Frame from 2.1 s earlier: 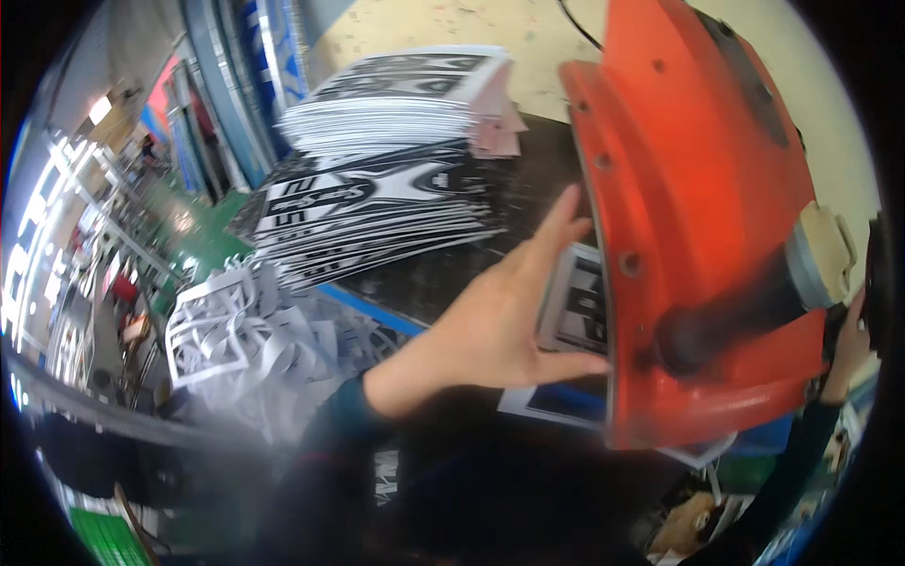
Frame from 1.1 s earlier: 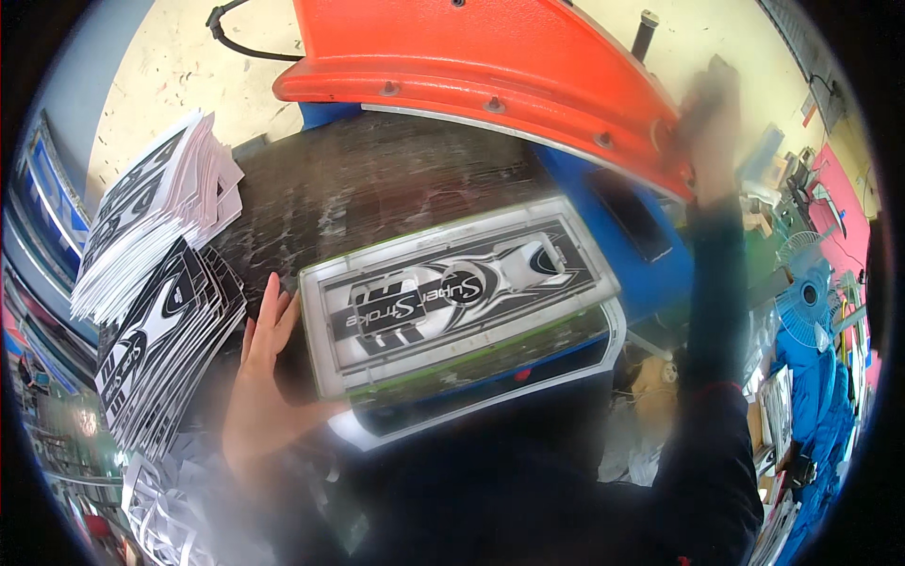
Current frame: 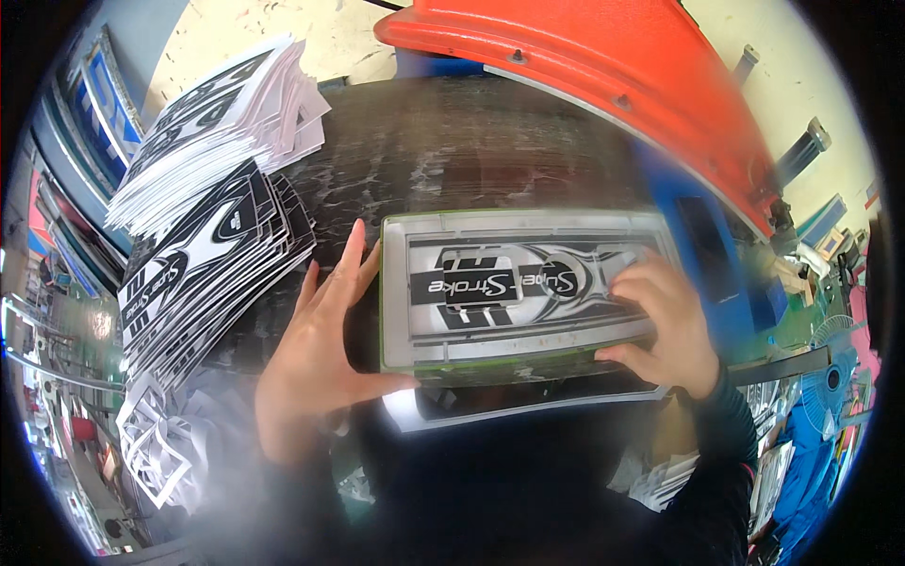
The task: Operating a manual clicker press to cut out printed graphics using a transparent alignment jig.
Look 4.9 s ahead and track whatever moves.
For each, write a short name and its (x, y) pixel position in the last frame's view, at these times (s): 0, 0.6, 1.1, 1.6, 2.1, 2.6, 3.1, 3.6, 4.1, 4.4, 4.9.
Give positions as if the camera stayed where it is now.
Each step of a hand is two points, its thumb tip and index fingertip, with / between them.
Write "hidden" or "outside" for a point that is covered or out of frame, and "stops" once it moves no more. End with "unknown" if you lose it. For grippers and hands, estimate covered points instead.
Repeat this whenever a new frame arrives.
transparent green-edged cutting jig: (530, 290) (577, 161) (705, 131) (733, 130) (731, 196) (732, 172) (759, 201) (794, 222) (734, 185) (570, 190) (520, 284)
black-and-white SuperStroke graphic: (526, 286) (536, 276) (288, 181) (198, 237) stops
white-bordered printed sheet: (530, 351) (530, 351) (530, 351) (530, 351) (125, 431) (165, 427) stops
white-bordered printed sheet: (198, 116) (198, 116) (198, 116) (198, 116) (198, 116) (190, 122) (228, 91) (447, 97) (524, 251) (522, 243) (522, 243)
left hand: (410, 381)/(362, 222) (422, 278)/(421, 224) (135, 224)/(141, 214) (387, 379)/(383, 309) unknown
right hand: (597, 358)/(622, 293) (674, 319)/(673, 258) (725, 294)/(690, 252) (738, 289)/(710, 240) (751, 291)/(731, 242) (750, 298)/(734, 251) (756, 310)/(750, 266) (761, 323)/(747, 280) (725, 317)/(733, 275) (655, 318)/(694, 262) (587, 345)/(615, 286)

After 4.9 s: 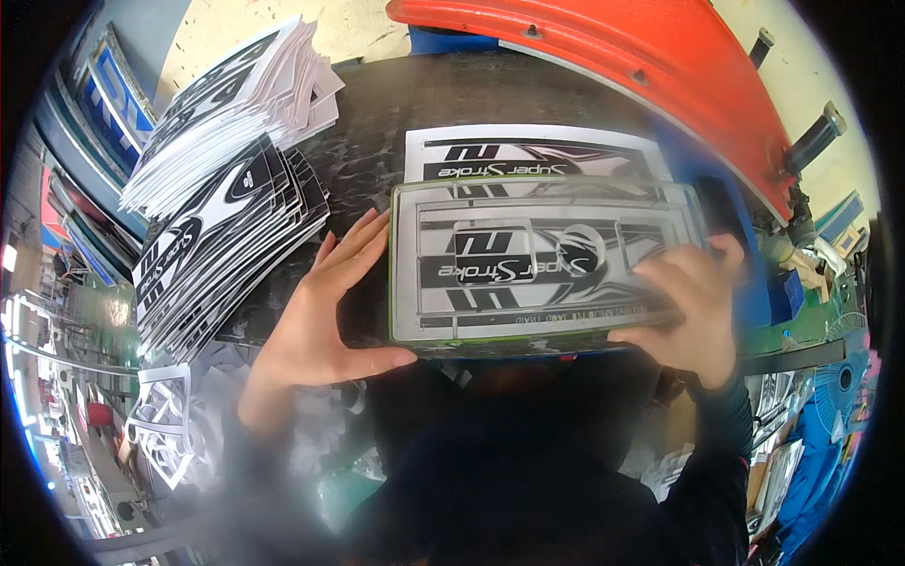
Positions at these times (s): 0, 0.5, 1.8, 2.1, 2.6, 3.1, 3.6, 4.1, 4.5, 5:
transparent green-edged cutting jig: (544, 265) (544, 272) (555, 272) (539, 276) (567, 270) (538, 273) (550, 273) (541, 277) stops
left hand: (402, 361)/(390, 222) (397, 362)/(392, 235) (400, 367)/(360, 239) unknown
right hand: (614, 334)/(647, 271) (610, 345)/(643, 284) (653, 343)/(688, 248) (650, 347)/(686, 252) (648, 348)/(686, 252) (647, 349)/(683, 253) (648, 346)/(676, 254) (668, 346)/(697, 259) stops

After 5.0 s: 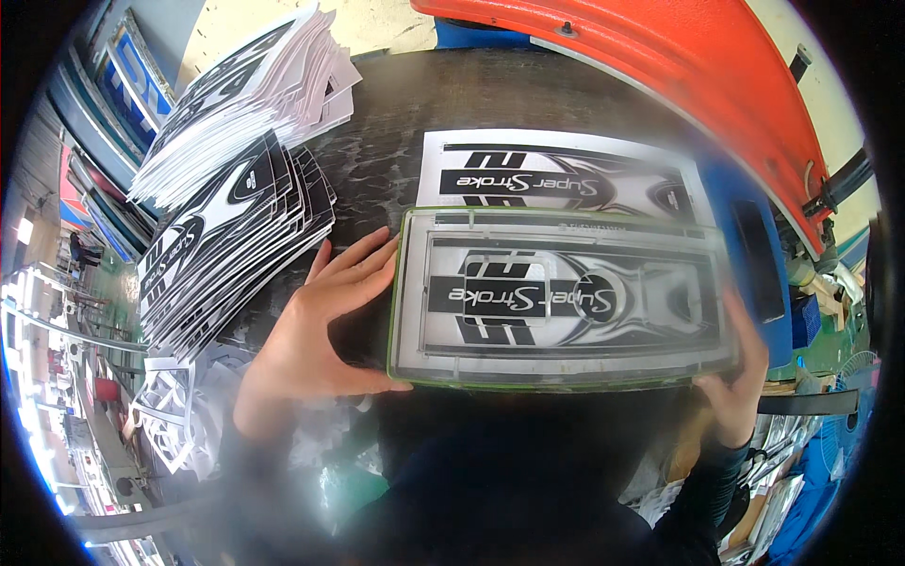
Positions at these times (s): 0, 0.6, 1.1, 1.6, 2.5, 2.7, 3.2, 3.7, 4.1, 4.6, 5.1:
red press swing head: (679, 64) (679, 64) (659, 34) (683, 41) (537, 159) (513, 134) (515, 148) (540, 144) (592, 140) (637, 111) (621, 24)
transparent green-edged cutting jig: (563, 297) (567, 279) (574, 271) stops
left hand: (395, 388)/(406, 250) (395, 366)/(400, 246) (398, 358)/(406, 238) (397, 393)/(366, 195) (120, 209)/(59, 161) (103, 210)/(50, 189) (129, 220)/(70, 206) (206, 273)/(51, 252) (354, 389)/(288, 234) (348, 396)/(309, 274) unknown
right hand: (689, 386)/(726, 291) (851, 236)/(860, 213) unknown

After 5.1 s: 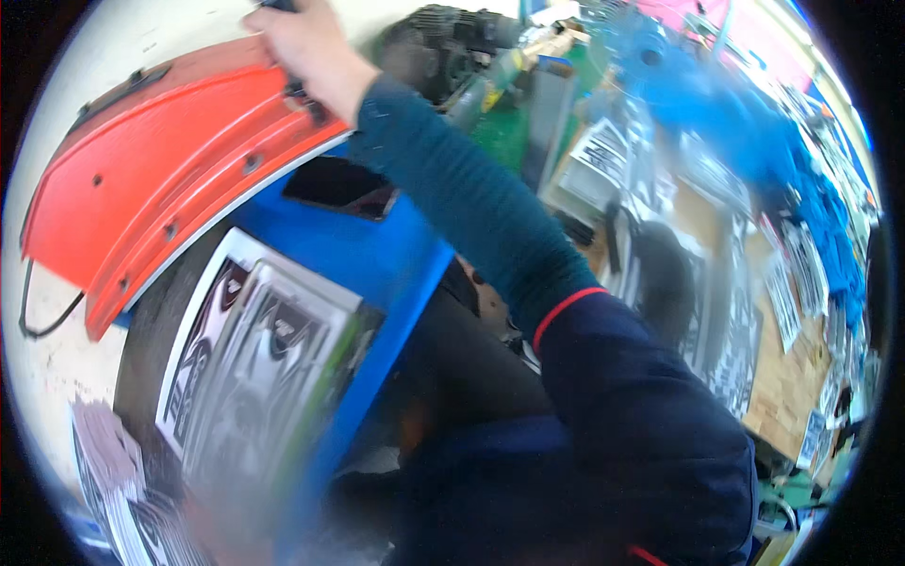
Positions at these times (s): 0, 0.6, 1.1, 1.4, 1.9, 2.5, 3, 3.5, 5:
red press swing head: (163, 163) (165, 204) stops
transparent green-edged cutting jig: (269, 389) (262, 411) (227, 422) (210, 369) (201, 187) (201, 156) (185, 261) (230, 403) (243, 420)
white-bordered printed sheet: (233, 361) (233, 361) (233, 361) (233, 361) (233, 361) (234, 385) (283, 420) (301, 425) (301, 425)
black-and-white SuperStroke graphic: (266, 385) (266, 385) (266, 385) (261, 415) (140, 511) (159, 559) stops
black-and-white SuperStroke graphic: (202, 340) (202, 340) (202, 340) (202, 340) (202, 340) (216, 347) (254, 395) (263, 397) (263, 397)
right hand: (248, 28)/(254, 36) (333, 419)/(281, 361) (330, 402)/(289, 343) (314, 379)/(281, 313) (312, 304)/(308, 251) (324, 273)/(314, 207) (310, 293)/(291, 207) (320, 379)/(270, 326) (335, 382)/(275, 332)

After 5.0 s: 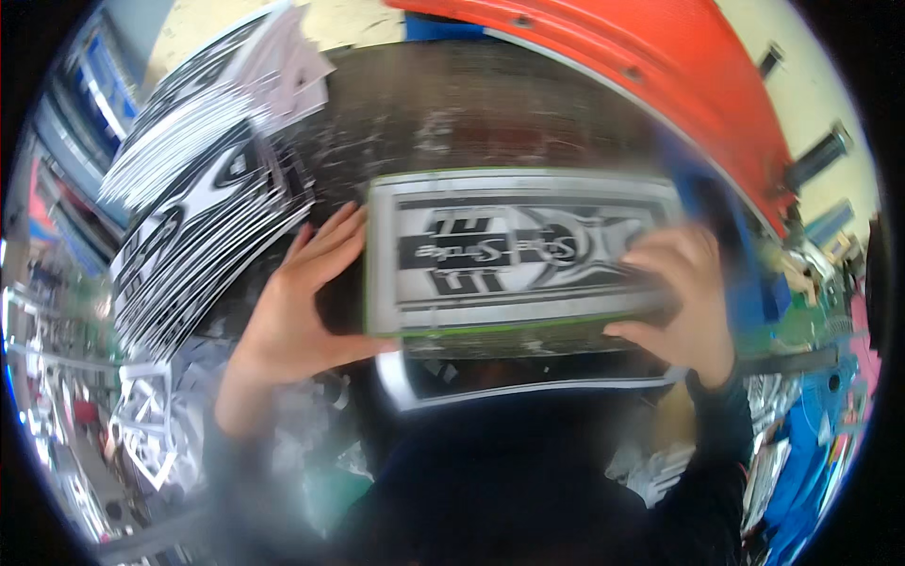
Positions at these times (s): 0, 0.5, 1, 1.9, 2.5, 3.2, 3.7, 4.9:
red press swing head: (629, 57) (629, 57) (629, 57) (629, 57) (629, 57) (629, 57) (629, 57) (611, 46)
transparent green-edged cutting jig: (523, 252) (552, 250) (564, 251) (564, 250) (532, 249) (525, 244) (535, 251) (535, 251)
left hand: (384, 343)/(377, 220) (371, 346)/(343, 226) (399, 340)/(334, 225) (403, 341)/(334, 225) (373, 349)/(356, 221) (376, 350)/(366, 221) (369, 327)/(346, 210) (637, 360)/(818, 211)
right hand: (613, 324)/(636, 250) (643, 321)/(675, 223) (637, 327)/(671, 228) (638, 327)/(670, 228) (650, 321)/(670, 233) (662, 319)/(679, 231) (830, 185)/(832, 172) (734, 345)/(796, 197)

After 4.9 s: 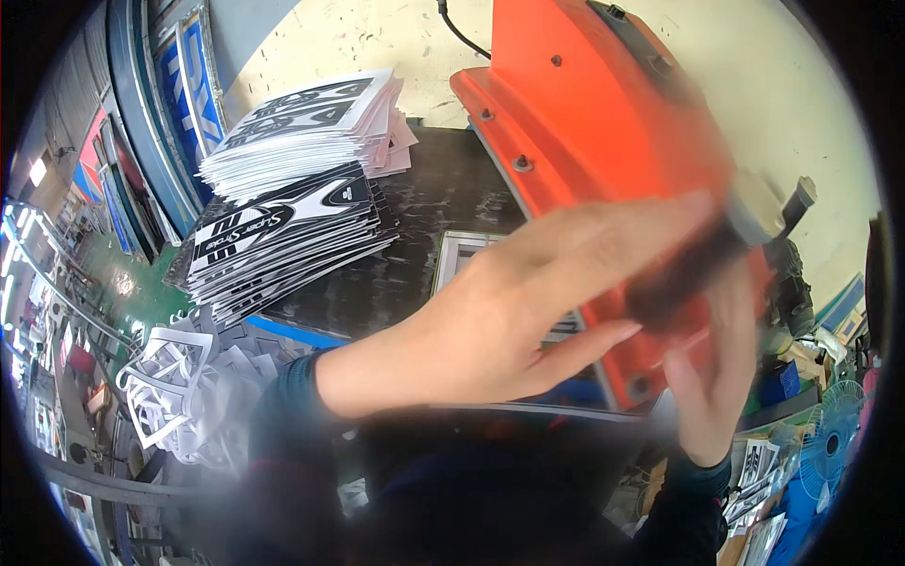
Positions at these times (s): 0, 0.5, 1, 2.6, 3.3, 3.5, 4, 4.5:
red press swing head: (622, 156) (593, 229) (565, 232) (635, 142) (639, 136) (629, 140) stops
transparent green-edged cutting jig: (467, 262) (467, 262) (467, 262) (467, 262) (467, 262) (467, 262) (556, 259) (591, 208)
black-and-white SuperStroke graphic: (471, 262) (471, 262) (471, 262) (471, 262) (471, 262) (471, 262) (471, 262) (561, 294)
left hand: (610, 325)/(676, 216) (456, 153)/(398, 58) (363, 153)/(296, 107) (447, 357)/(433, 238) (442, 362)/(437, 245) (437, 364)/(430, 245) (444, 362)/(427, 237) (478, 280)/(480, 237)
right hand: (687, 340)/(732, 241) (777, 226)/(812, 205) (760, 228)/(803, 214) (825, 230)/(797, 215) (769, 230)/(779, 220) (623, 341)/(645, 280) (597, 365)/(625, 313) (646, 329)/(662, 292)

